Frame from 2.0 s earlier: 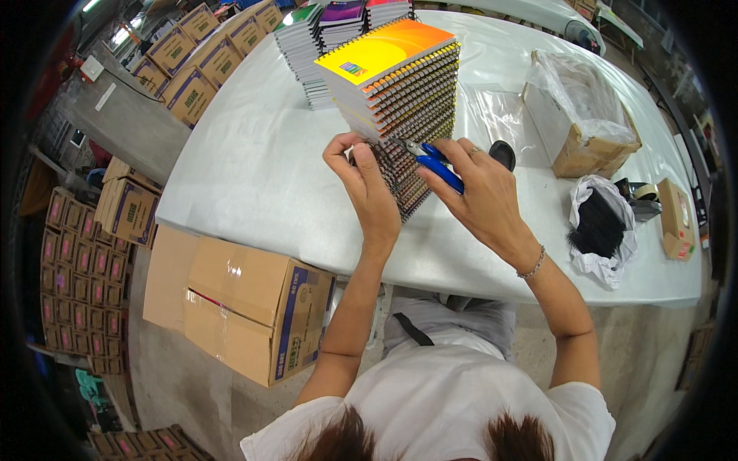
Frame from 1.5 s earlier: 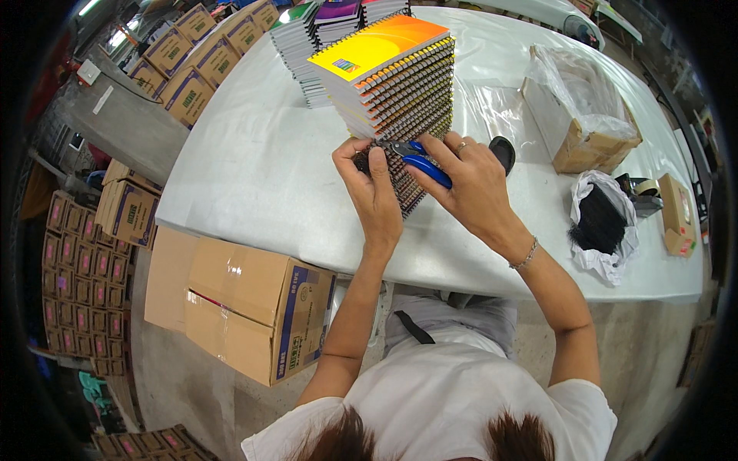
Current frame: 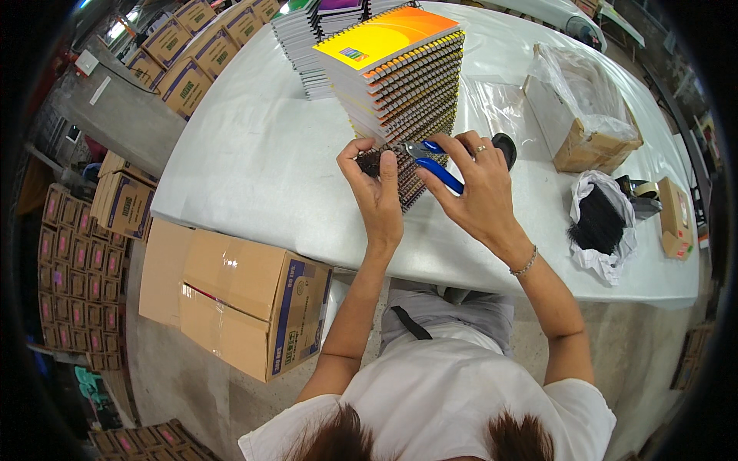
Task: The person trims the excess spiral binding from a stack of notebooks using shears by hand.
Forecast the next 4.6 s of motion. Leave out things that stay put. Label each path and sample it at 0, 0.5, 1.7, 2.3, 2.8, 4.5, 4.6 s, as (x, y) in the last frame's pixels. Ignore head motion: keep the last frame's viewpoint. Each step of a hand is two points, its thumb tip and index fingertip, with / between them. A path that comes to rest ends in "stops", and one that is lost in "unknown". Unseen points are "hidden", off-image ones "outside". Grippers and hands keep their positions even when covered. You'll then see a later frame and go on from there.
blue-handled cutting pliers: (424, 157) (421, 158) (425, 164) (431, 169) (428, 170) (427, 178) (427, 178)
bunch of black spiral coil offcuts: (369, 163) (369, 163) (371, 170) (362, 172) (373, 175) (377, 182) (377, 182)
left hand: (387, 155)/(370, 141) (386, 155)/(372, 144) (383, 160)/(375, 152) (370, 161)/(364, 148) (385, 164)/(380, 154) (390, 175)/(373, 157) (391, 175)/(376, 158)
right hand: (420, 176)/(436, 140) (418, 176)/(430, 143) (419, 179)/(432, 152) (423, 187)/(439, 152) (418, 184)/(430, 160) (422, 192)/(435, 163) (421, 192)/(435, 164)

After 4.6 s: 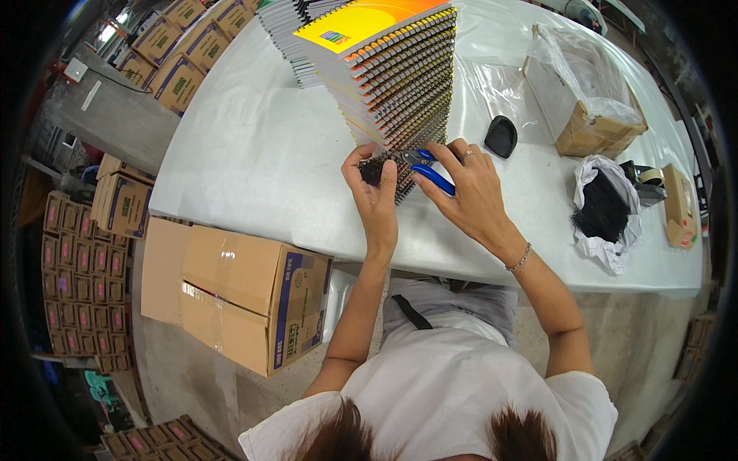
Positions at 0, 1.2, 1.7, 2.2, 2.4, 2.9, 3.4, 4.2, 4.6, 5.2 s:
left hand: (385, 163)/(368, 145) (389, 167)/(375, 157) (387, 167)/(375, 158) (387, 166)/(376, 157) (387, 166)/(376, 157) (388, 167)/(377, 157) (378, 166)/(373, 158) (388, 167)/(378, 158) (375, 166)/(361, 153) (391, 172)/(378, 162)
right hand: (417, 180)/(431, 149) (414, 180)/(427, 151) (420, 181)/(430, 154) (425, 180)/(432, 145) (425, 179)/(434, 144) (418, 182)/(425, 147) (422, 182)/(431, 157) (419, 183)/(427, 154) (425, 186)/(436, 156) (418, 189)/(426, 165)

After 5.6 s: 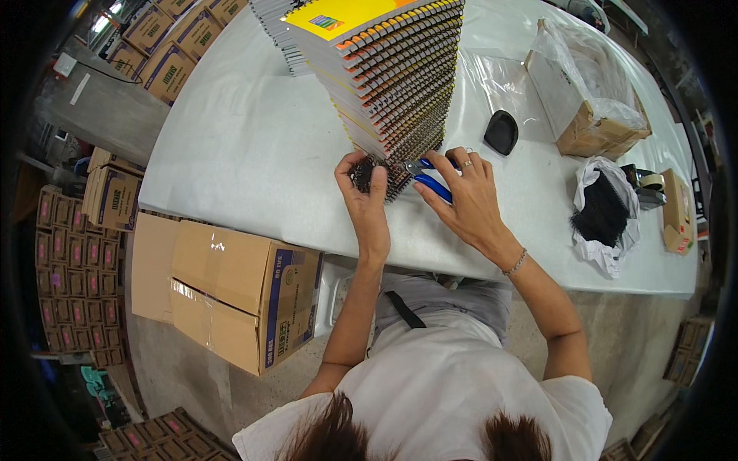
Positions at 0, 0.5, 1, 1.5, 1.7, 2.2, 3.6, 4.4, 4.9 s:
blue-handled cutting pliers: (423, 174) (427, 177) (419, 176) (427, 179) (422, 179) (425, 181) (427, 186) (426, 190) (419, 188)
bunch of black spiral coil offcuts: (363, 174) (366, 178) (374, 180) (359, 180) (372, 181) (373, 182) (366, 187) (374, 190) (375, 192)
left hand: (376, 168)/(360, 153) (381, 171)/(371, 160) (391, 176)/(375, 162) (370, 172)/(364, 162) (387, 176)/(371, 161) (391, 176)/(376, 164) (381, 178)/(367, 167) (387, 181)/(379, 173) (398, 188)/(375, 171)
right hand: (418, 189)/(430, 155) (417, 191)/(428, 167) (412, 190)/(424, 160) (419, 191)/(431, 166) (417, 193)/(429, 162) (415, 191)/(426, 171) (421, 199)/(434, 172) (416, 199)/(427, 182) (414, 201)/(425, 173)

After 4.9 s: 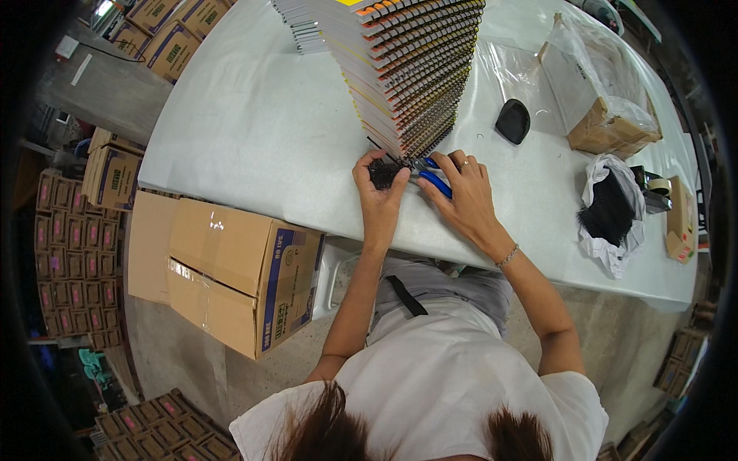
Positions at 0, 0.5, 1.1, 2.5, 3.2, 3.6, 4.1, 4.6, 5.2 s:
left hand: (406, 170)/(382, 152) (399, 167)/(388, 160) (407, 173)/(391, 161) (406, 176)/(393, 168) (406, 179)/(392, 167) (406, 177)/(392, 169) (405, 176)/(391, 170) (395, 182)/(388, 168) (404, 183)/(394, 173)
right hand: (422, 185)/(435, 156) (425, 183)/(436, 167) (422, 187)/(434, 161) (425, 188)/(436, 165) (427, 190)/(437, 164) (424, 190)/(435, 165) (426, 188)/(437, 173) stops

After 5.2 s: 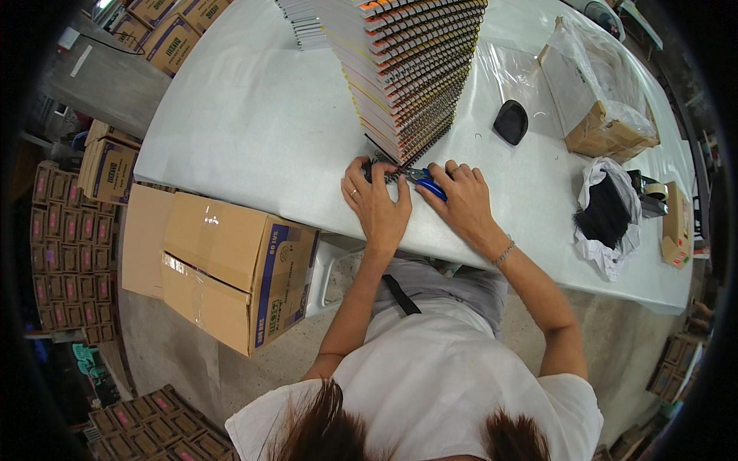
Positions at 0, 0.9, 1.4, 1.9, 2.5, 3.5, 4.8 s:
blue-handled cutting pliers: (426, 180) (425, 178) (423, 180) (433, 178) (490, 167) stops
bunch of black spiral coil offcuts: (382, 172) (382, 172) (382, 172) (380, 175) (382, 179) (415, 200) (421, 198)
right hand: (422, 190)/(433, 171) (423, 190)/(433, 170) (421, 191)/(433, 172) (433, 186)/(448, 175) (430, 202)/(435, 165) (406, 233)/(411, 173) (420, 214)/(419, 187)

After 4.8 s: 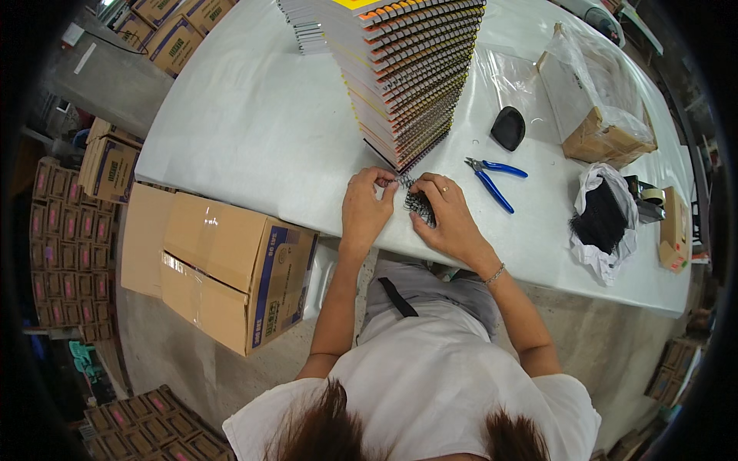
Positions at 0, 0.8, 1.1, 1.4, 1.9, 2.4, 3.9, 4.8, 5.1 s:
bunch of black spiral coil offcuts: (419, 203) (417, 204) (423, 203) (419, 207) (415, 202) (440, 213) (503, 148) hidden hidden
left hand: (394, 186)/(388, 177) (393, 180)/(389, 182) (400, 188)/(389, 182) (403, 191)/(395, 180) (392, 187)/(390, 179) (400, 180)/(395, 180) (411, 194)/(409, 191) (409, 196)/(408, 194) unknown
right hand: (417, 218)/(416, 192) (414, 215)/(413, 184) (417, 214)/(419, 185) (413, 216)/(414, 188) (394, 224)/(402, 195) (426, 214)/(431, 203) (502, 115)/(489, 120) (629, 73)/(615, 70) (592, 98)/(592, 106)

